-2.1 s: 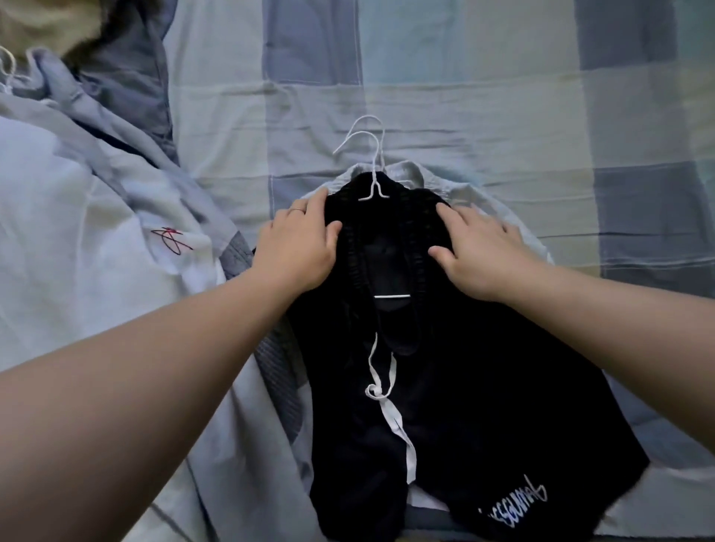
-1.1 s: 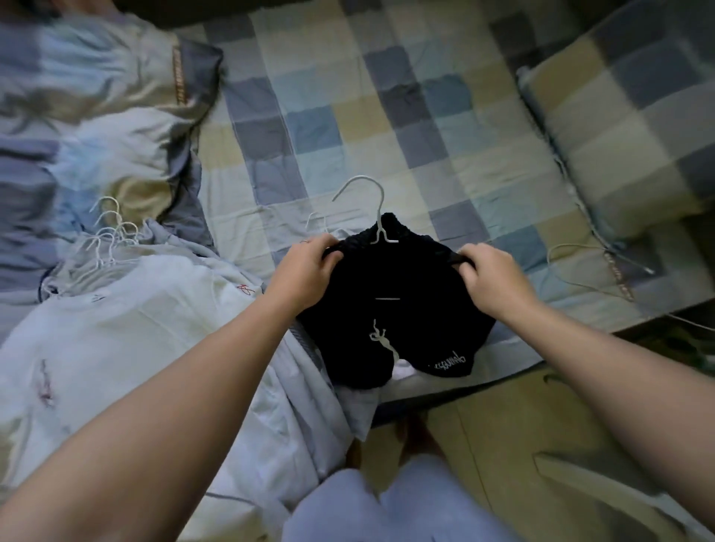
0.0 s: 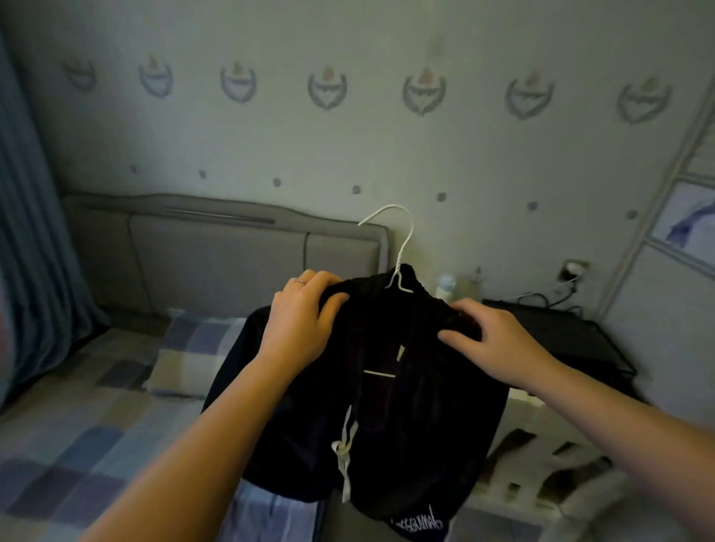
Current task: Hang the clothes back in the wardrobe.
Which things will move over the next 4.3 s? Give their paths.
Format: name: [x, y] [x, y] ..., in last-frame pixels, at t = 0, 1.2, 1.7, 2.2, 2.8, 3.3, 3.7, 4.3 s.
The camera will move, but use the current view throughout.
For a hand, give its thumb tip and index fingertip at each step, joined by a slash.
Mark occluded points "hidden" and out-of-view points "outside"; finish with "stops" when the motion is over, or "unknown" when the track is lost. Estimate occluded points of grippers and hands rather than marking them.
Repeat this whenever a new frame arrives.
black shorts on a hanger: [374, 402] outside outside outside outside outside outside outside
left hand: [343, 292]/[342, 286] outside outside unknown
right hand: [437, 331]/[435, 311] outside unknown

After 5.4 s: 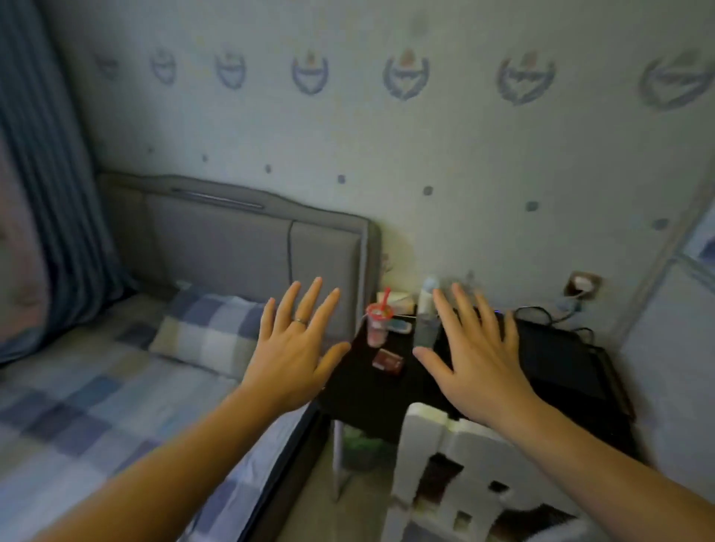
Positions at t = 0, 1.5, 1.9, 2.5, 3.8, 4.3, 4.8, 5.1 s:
light grey shorts on a hanger: hidden outside outside outside outside outside [158, 265] [354, 265]
left hand: [348, 339]/[336, 287] outside outside outside outside outside [116, 127]/[139, 133] [313, 69]/[337, 71]
right hand: [416, 341]/[438, 284] outside outside outside outside [5, 224]/[14, 227] [181, 161]/[189, 170] [431, 99]/[443, 82]

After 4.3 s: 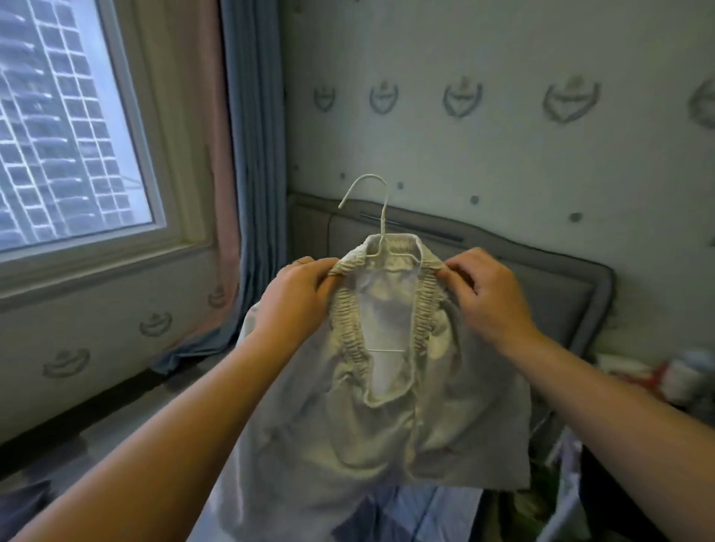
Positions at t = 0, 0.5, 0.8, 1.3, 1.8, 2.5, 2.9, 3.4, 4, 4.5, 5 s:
light grey shorts on a hanger: [380, 386] outside outside hidden hidden hidden hidden hidden hidden hidden hidden
left hand: [340, 271]/[348, 265] outside/[714, 186] outside unknown
right hand: [441, 269]/[441, 272] outside unknown

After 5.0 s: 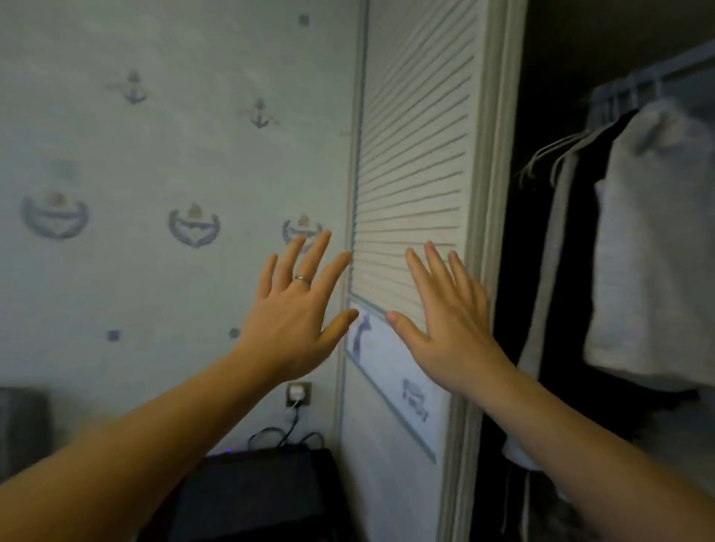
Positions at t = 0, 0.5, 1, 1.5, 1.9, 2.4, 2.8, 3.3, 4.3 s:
left hand: [356, 305]/[346, 251] outside unknown
right hand: [391, 307]/[412, 245] outside unknown

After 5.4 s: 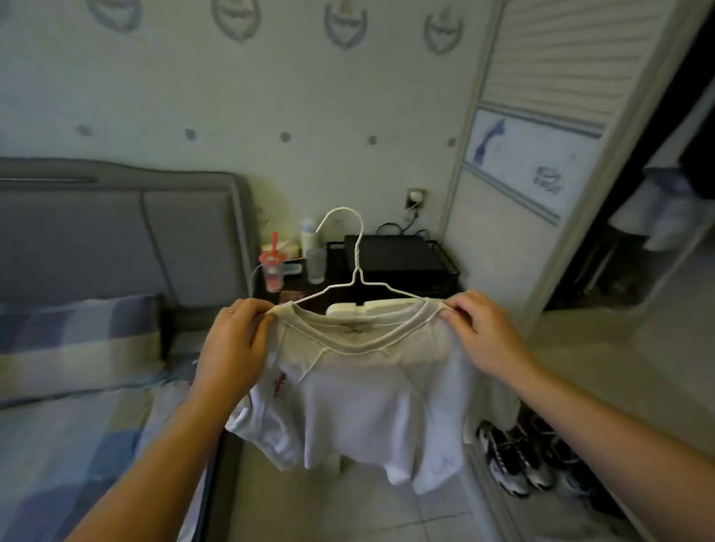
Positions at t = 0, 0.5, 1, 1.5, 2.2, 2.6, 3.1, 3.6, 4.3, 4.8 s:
white sweatshirt on a hanger: [357, 402] [538, 331] outside outside outside outside outside outside outside hidden
left hand: [271, 315]/[277, 311] [497, 159]/[501, 161] outside outside unknown
right hand: [441, 310]/[443, 315] outside outside unknown

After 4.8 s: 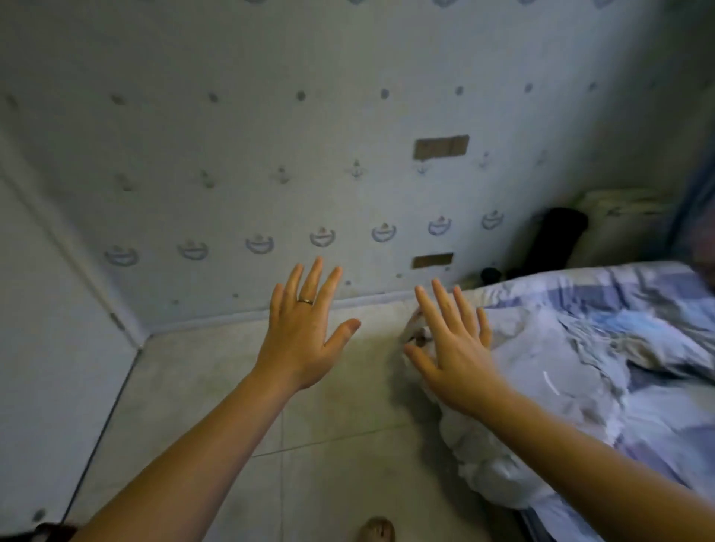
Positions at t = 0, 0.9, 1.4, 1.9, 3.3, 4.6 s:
grey hooded jacket on a hanger: [525, 397] [525, 397] [525, 397] [525, 397] [545, 377] [496, 354]
left hand: [357, 316]/[338, 265] [591, 307]/[593, 289] [657, 307]/[647, 295] [634, 304]/[627, 302] [589, 301]/[587, 302] [432, 255]/[427, 260]
right hand: [406, 342]/[420, 286] [647, 343]/[685, 334] [692, 347]/outside [673, 332]/[692, 335] [647, 352]/[645, 357] [532, 259]/[531, 266]

